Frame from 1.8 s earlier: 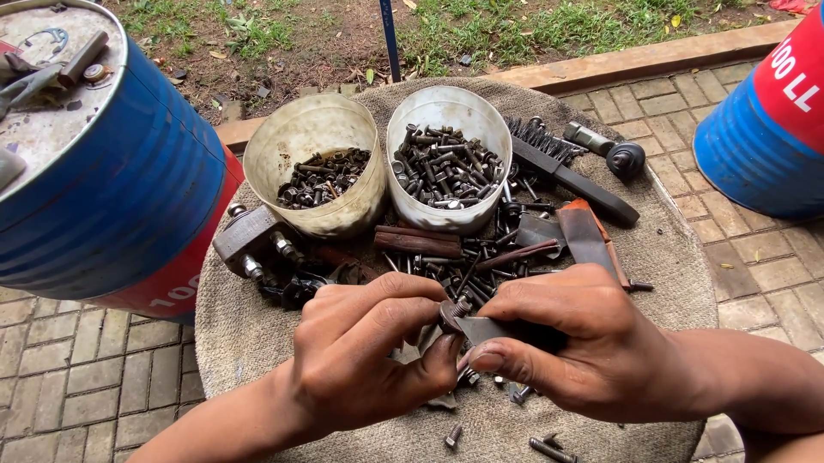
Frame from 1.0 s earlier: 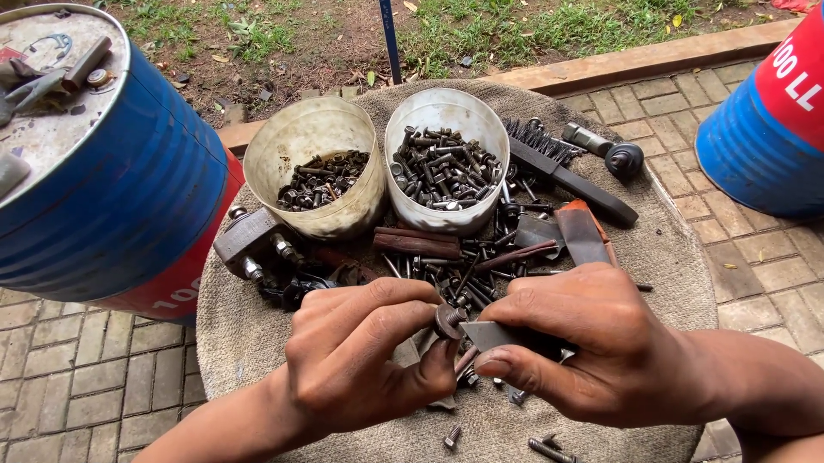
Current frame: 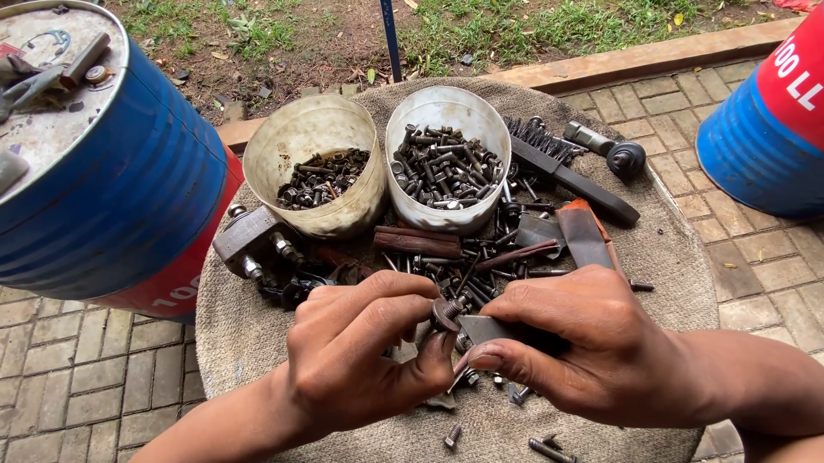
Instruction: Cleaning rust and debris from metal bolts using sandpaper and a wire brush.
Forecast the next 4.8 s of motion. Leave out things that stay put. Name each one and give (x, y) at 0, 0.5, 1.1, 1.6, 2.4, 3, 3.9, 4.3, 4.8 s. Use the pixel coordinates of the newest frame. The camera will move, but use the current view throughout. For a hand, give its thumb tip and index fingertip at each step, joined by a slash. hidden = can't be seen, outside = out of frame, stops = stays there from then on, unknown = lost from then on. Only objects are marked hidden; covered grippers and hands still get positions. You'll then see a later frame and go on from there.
bolt with wide washer: (445, 315) (449, 327) (444, 325) (444, 322) (393, 198) (373, 241) (431, 224) (397, 199) (388, 200)
flat metal blade: (500, 331) (500, 343) (498, 343) (496, 339) (450, 215) (462, 286) stops
black wire brush: (564, 175) (564, 175) (564, 175) (564, 175) (564, 175) (539, 187) (569, 79) (500, 160) (477, 259)
left hand: (447, 325)/(434, 312) (450, 340)/(433, 325) (448, 338)/(427, 325) (450, 335)/(429, 327) (391, 207)/(386, 202) (367, 253)/(357, 251) (436, 248)/(430, 242) (403, 220)/(393, 215) (388, 217)/(397, 195)
right hand: (478, 361)/(489, 338) (479, 378)/(484, 343) (479, 376)/(486, 345) (475, 372)/(483, 341) (463, 241)/(472, 228) (511, 216)/(538, 209) (581, 85)/(591, 33) (489, 150)/(505, 148) (449, 223)/(480, 231)

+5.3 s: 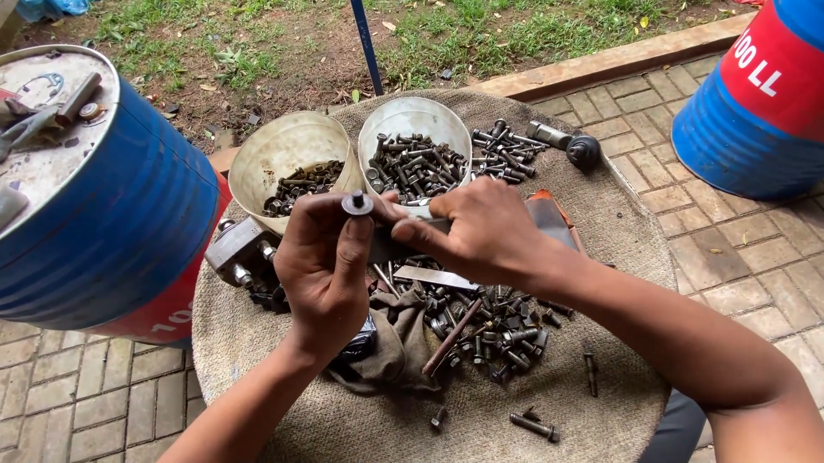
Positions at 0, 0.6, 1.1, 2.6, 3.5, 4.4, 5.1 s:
bolt with wide washer: (357, 203) (410, 227) (397, 227) hidden hidden (425, 264) (427, 276)
black wire brush: (418, 231) (480, 284) (479, 222) (467, 222) (472, 264) (533, 254) (518, 180)
left hand: (361, 223)/(364, 210) (406, 243)/(414, 229) (397, 243)/(407, 235) (413, 256)/(411, 243) (437, 269)/(436, 243) (419, 272)/(439, 274) (425, 286)/(442, 285)
right hand: (403, 235)/(460, 248) (479, 258)/(485, 250) (520, 233)/(520, 209) (492, 238)/(506, 207) (502, 282)/(499, 229) (577, 275)/(536, 209) (551, 186)/(556, 174)

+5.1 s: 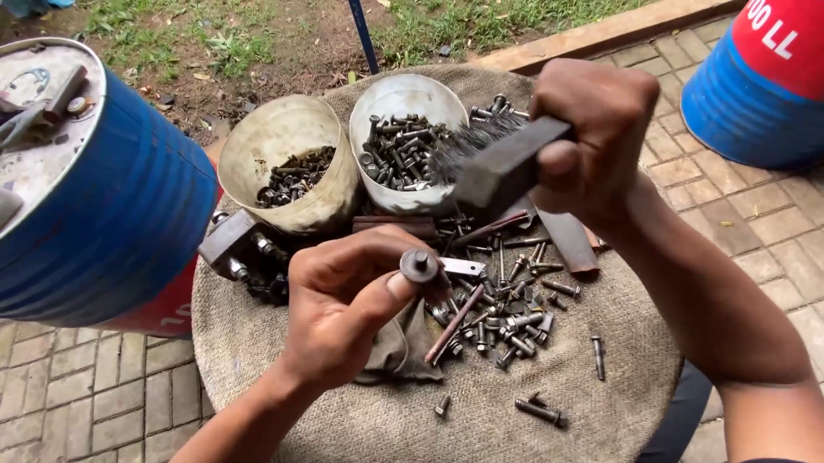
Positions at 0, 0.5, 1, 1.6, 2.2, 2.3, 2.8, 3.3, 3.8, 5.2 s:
bolt with wide washer: (418, 265) (415, 244) (399, 251) (364, 248) (388, 235) (388, 236) (371, 243) hidden hidden (287, 321)
black wire brush: (512, 157) (528, 160) (467, 286) (457, 170) (516, 267) stops
olive-brown rag: (402, 347) (402, 347) (402, 347) (402, 347) (402, 347) (379, 343) (352, 235) (368, 247) (381, 278) (332, 259)
left hand: (416, 277)/(435, 274) (423, 266)/(414, 245) (411, 266)/(400, 245) (382, 262)/(359, 247) (381, 245)/(376, 234) (376, 247)/(375, 236) (374, 259)/(373, 239) (408, 265)/(379, 246) (388, 291)/(391, 282) (284, 345)/(262, 299)
right hand: (549, 163)/(555, 149) (526, 133)/(553, 193) (507, 307)/(486, 235) (480, 184)/(516, 174) (400, 287)/(391, 283) (404, 282)/(380, 287) (390, 259)/(382, 236) (398, 253)/(402, 239) (420, 323)/(418, 293) (375, 308)/(356, 259)

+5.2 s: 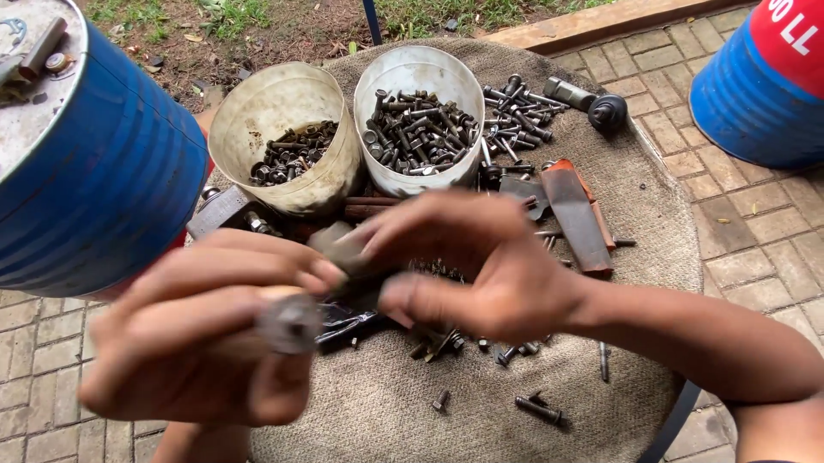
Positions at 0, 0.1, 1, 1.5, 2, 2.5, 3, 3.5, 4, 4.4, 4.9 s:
bolt with wide washer: (291, 322) (278, 286) hidden hidden hidden hidden hidden hidden hidden hidden hidden
black wire brush: (451, 274) (451, 274) (498, 276) (417, 244) (347, 247) stops
olive-brown rag: (341, 251) (378, 326) (378, 326) (387, 297) (290, 289) (339, 322) stops
hex-head bolt: hidden hidden hidden hidden hidden (535, 314) (537, 317) (555, 369) (437, 275) (398, 246) (396, 225)
left hand: (288, 349)/(263, 296) (296, 280)/(252, 262) (432, 292)/(447, 250) (411, 296)/(387, 270) (374, 346)/(357, 338) (526, 342)/(549, 320) (568, 359)/(561, 338) (550, 375)/(567, 362) (444, 283)/(429, 262) (398, 257)/(378, 234) (384, 229)/(402, 211)
right hand: (386, 306)/(366, 251) (378, 286)/(369, 258) (496, 123)/(510, 124) (467, 281)/(492, 286) (508, 281)/(521, 283) (516, 217)/(549, 218) (493, 227)/(507, 220) (482, 267)/(516, 253) (430, 297)/(444, 277) (418, 299)/(414, 283) (392, 308)/(388, 303)

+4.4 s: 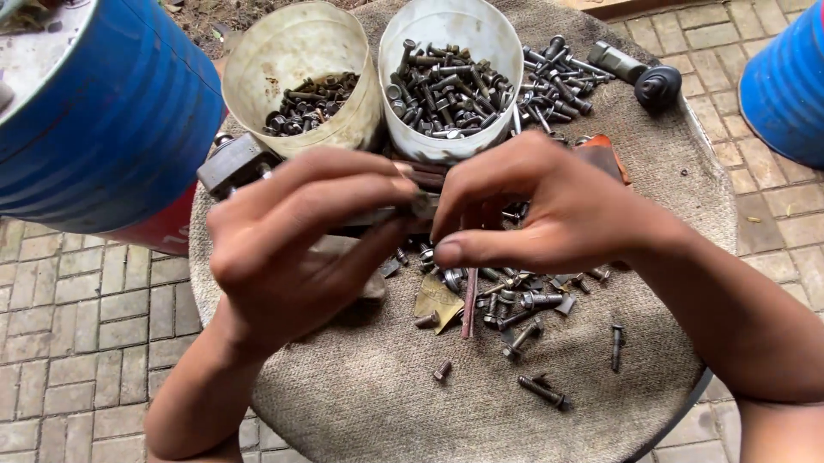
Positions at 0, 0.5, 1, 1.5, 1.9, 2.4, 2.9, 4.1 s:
hex-head bolt: (422, 203) (422, 181) (405, 179) (449, 239) (436, 205) (446, 186) (456, 214) (461, 235)
small dark sandpaper piece: hidden hidden (428, 238) (461, 235) (446, 203) (499, 207) (471, 199) (467, 224)
left hand: (421, 215)/(403, 187) (408, 184)/(429, 165) (405, 184)/(410, 154) (451, 248)/(440, 229) (434, 208)/(432, 187) (454, 196)/(447, 170) (455, 222)/(446, 195) (459, 245)/(441, 246)
right hand: (436, 264)/(433, 247) (403, 273)/(400, 267) (435, 236)/(422, 222) (467, 258)/(459, 212) (451, 228)/(445, 195) (499, 212)/(510, 192) (479, 191)/(490, 206) (472, 211)/(491, 233)

